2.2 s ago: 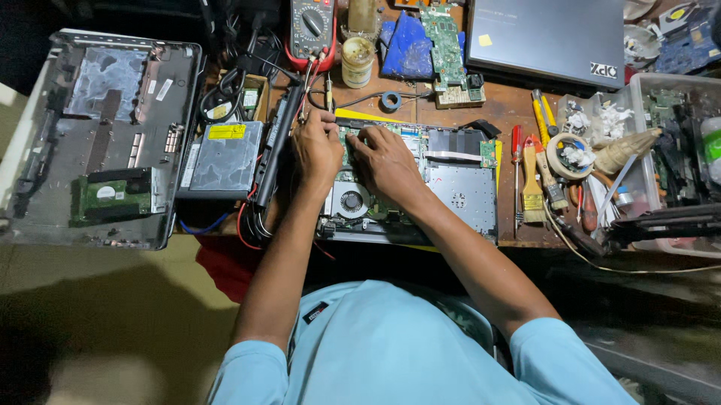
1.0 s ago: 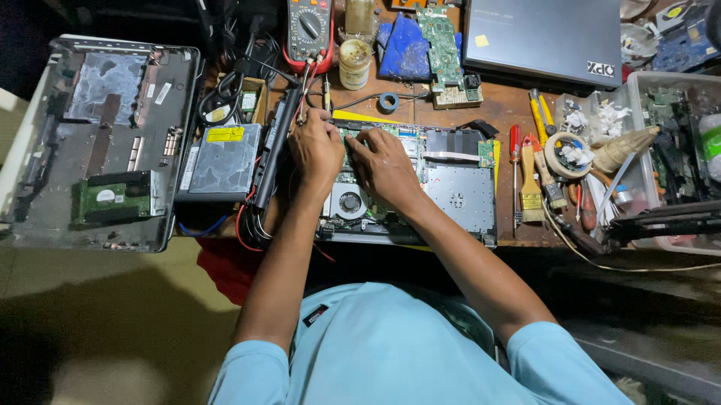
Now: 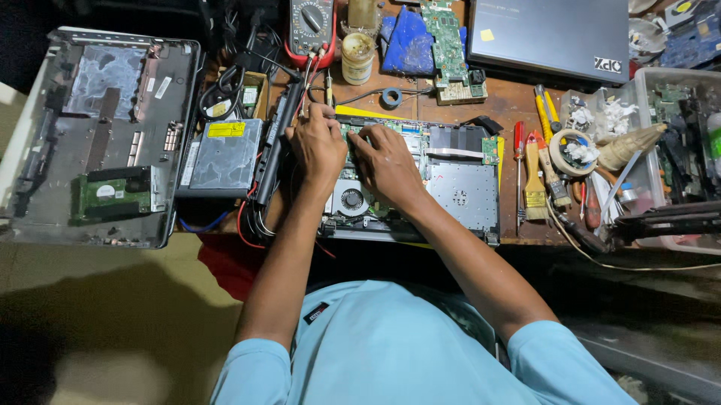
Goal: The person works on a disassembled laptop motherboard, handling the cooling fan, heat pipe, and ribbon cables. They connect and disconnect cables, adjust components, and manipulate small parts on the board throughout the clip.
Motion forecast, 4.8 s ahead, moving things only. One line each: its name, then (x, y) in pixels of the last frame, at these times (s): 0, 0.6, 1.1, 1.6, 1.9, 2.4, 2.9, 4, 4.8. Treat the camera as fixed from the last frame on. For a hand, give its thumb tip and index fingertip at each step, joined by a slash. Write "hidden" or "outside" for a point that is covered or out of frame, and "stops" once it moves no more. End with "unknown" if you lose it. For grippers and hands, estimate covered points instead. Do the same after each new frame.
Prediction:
left hand: (334, 128)/(332, 115) (334, 128)/(335, 112) (335, 131)/(328, 113) (335, 128)/(327, 110) (333, 129)/(328, 109) (334, 129)/(330, 112) (336, 129)/(332, 129) stops

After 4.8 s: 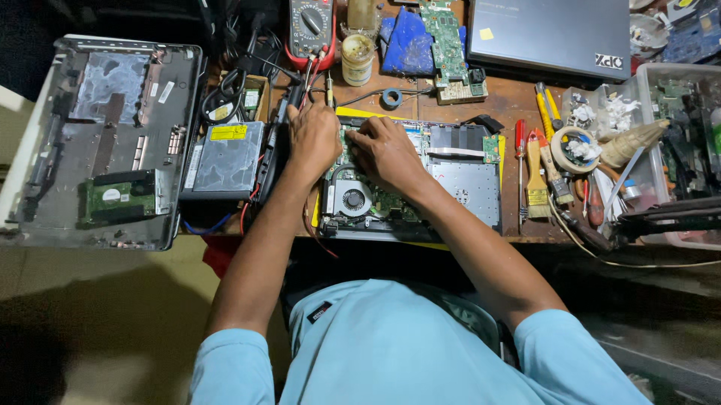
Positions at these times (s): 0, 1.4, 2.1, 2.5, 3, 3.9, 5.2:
small black laptop speaker: (489, 123) (489, 123) (489, 123) (489, 123) (493, 123) (494, 141) (491, 141)
left hand: (335, 127)/(333, 129) (344, 128)/(341, 130) (348, 151)/(344, 130) (350, 164)/(346, 141) (350, 168)/(345, 148) (461, 162)/(459, 146) (468, 143)/(468, 130)
right hand: (358, 152)/(349, 135) (361, 158)/(351, 137) (408, 156)/(406, 135) (486, 159)/(488, 145) (487, 133)/(495, 114) (507, 145)/(511, 129) (486, 146)/(488, 131)

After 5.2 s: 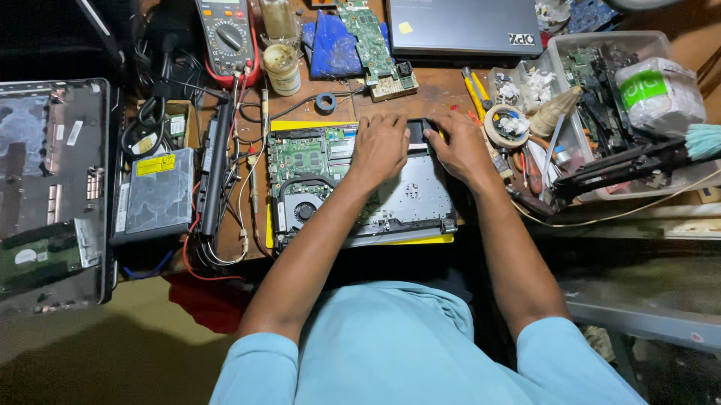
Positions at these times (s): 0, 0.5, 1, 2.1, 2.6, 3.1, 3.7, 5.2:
small black laptop speaker: (429, 127) (417, 119) (414, 118) (427, 121) (427, 125) stops
left hand: (408, 132)/(407, 120) (390, 134)/(396, 127) (391, 136)/(398, 127) (395, 136)/(402, 128) (397, 128)/(404, 129) (402, 118)/(407, 125) (397, 126)/(406, 127) (419, 128)/(416, 122)
right hand: (426, 132)/(426, 118) (413, 122)/(408, 118) (414, 124)/(408, 123) (439, 114)/(428, 105) (428, 137)/(428, 122) (434, 135)/(432, 109) (440, 140)/(433, 115) (441, 135)/(437, 116)

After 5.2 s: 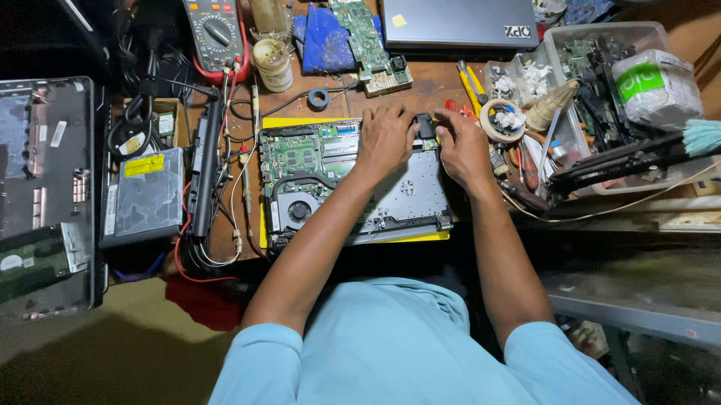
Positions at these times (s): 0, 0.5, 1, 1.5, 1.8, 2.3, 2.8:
left hand: (417, 126)/(413, 120) (425, 139)/(417, 118) (424, 138)/(417, 115) (393, 122)/(395, 122) (395, 119)/(393, 122) (401, 117)/(400, 123) (339, 158)/(320, 135)
right hand: (438, 133)/(434, 113) (443, 136)/(432, 122) (434, 130)/(429, 115) (419, 126)/(426, 111) (418, 120)/(426, 108) (415, 124)/(424, 110) (421, 129)/(430, 114)

